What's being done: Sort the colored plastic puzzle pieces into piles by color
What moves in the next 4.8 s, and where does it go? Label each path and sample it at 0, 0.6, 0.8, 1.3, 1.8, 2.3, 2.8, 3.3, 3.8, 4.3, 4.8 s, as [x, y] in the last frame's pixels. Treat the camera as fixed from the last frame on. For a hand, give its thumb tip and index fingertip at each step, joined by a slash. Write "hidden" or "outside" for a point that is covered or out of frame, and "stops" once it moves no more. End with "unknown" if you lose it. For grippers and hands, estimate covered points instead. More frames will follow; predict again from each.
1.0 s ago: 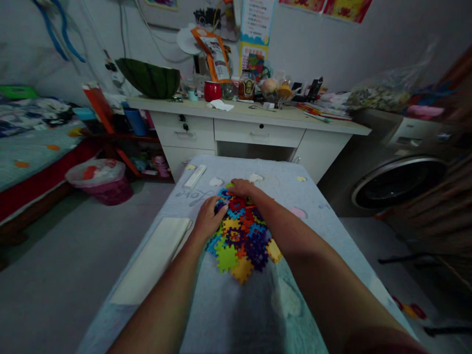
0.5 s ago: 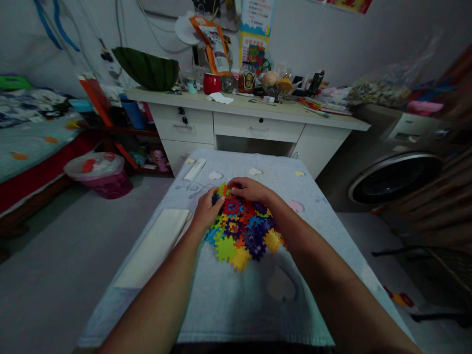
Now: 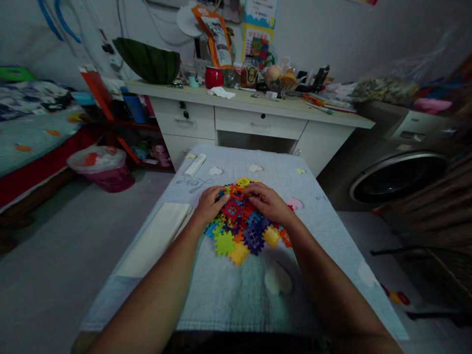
pile of colorful puzzle pieces: [243, 220] [251, 211] [251, 211] [247, 214] [247, 211] [246, 217] stops
purple square frame piece: hidden hidden hidden hidden hidden hidden [252, 175] [239, 180] [256, 172] [257, 167] [257, 166]
right hand: [250, 199]/[242, 196] [226, 252]/[222, 233] [229, 239]/[225, 232] [248, 215]/[245, 210] [240, 219]/[237, 217] [256, 186]/[254, 180] [256, 174]/[256, 176] [239, 183]/[238, 183] [257, 167]/[258, 169] [259, 169]/[258, 165] [259, 171]/[256, 168]

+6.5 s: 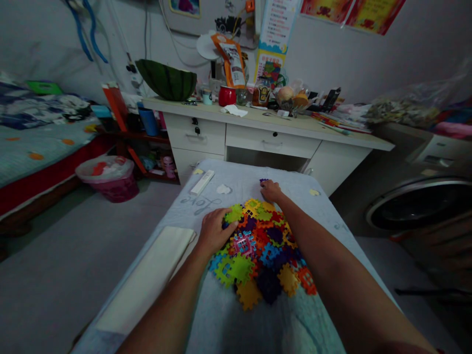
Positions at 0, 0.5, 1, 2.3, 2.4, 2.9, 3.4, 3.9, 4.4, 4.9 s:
green square frame piece: hidden hidden hidden hidden hidden [283, 227] [278, 225] [277, 226] [295, 196] [308, 192]
right hand: [262, 189]/[260, 186] [262, 190]/[259, 184] [272, 213]/[266, 205] [276, 213]/[272, 211] [280, 216]/[277, 215] [279, 223]/[280, 221] [274, 220]/[272, 214] [272, 217]/[269, 213] [295, 189]/[296, 188] [311, 194]/[311, 191]

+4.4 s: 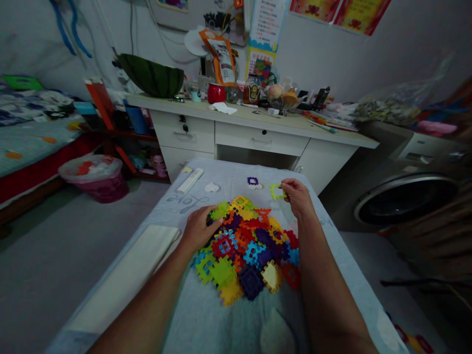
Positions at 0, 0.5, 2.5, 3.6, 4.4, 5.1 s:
green square frame piece: [278, 192] [294, 189] [287, 183] stops
lime green square piece: hidden hidden hidden [238, 211] [271, 196] [292, 189]
right hand: [280, 185]/[282, 184] [298, 191]/[299, 188] unknown

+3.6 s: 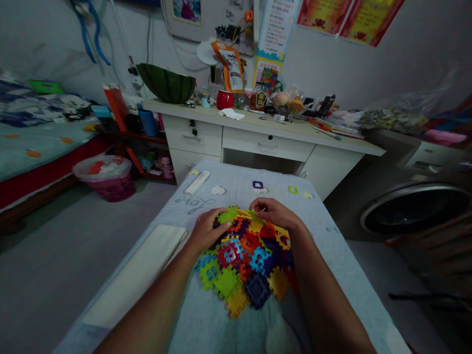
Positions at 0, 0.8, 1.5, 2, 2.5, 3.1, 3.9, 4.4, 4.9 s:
lime green square piece: [247, 214] [278, 201] [297, 194] [296, 191] stops
lime green square piece: [228, 215] [228, 215] [228, 215] [228, 215] [228, 215] [231, 210] [299, 195] stops
right hand: [255, 215]/[252, 212] [285, 199]/[283, 197] [302, 203]/[299, 195] [296, 203]/[293, 195] [285, 203]/[282, 200] [239, 213]/[230, 209] [300, 193]/[304, 193] [301, 197]/[303, 196] unknown

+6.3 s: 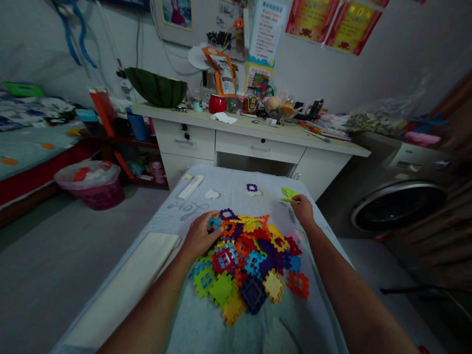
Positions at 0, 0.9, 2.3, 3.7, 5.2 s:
lime green square piece: [288, 201] [291, 197] [298, 197] stops
orange triangle piece: [263, 220] [263, 220] [300, 204] hidden [300, 215]
right hand: [293, 202]/[292, 200] [288, 200]/[293, 198] [302, 210]/[301, 206] [290, 222]/[292, 211] [266, 236]/[261, 235]

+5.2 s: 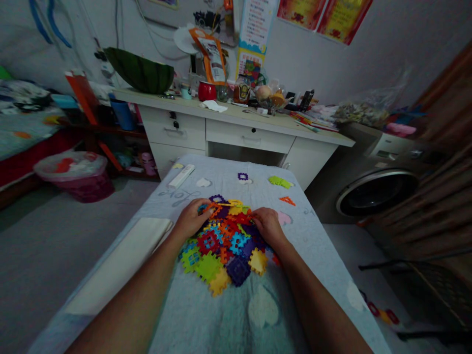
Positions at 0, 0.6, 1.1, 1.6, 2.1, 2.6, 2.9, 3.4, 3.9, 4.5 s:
orange triangle piece: [251, 214] [274, 201] [291, 198] stops
red triangle piece: hidden [274, 230] [274, 230] [274, 230] [274, 230] [275, 229] [295, 217] [294, 215] [295, 216] hidden
yellow square frame piece: [265, 223] [265, 223] [265, 223] [265, 223] [265, 223] [265, 223] [265, 223] [265, 223] [266, 223] [287, 219]
right hand: [254, 219]/[249, 218] [281, 201]/[278, 201] [296, 197]/[296, 195] [297, 202]/[291, 196] [290, 203]/[287, 196] [280, 237]/[274, 228] [294, 221]/[296, 215] [294, 218]/[297, 212] [275, 233]/[270, 224] [292, 216]/[292, 213]

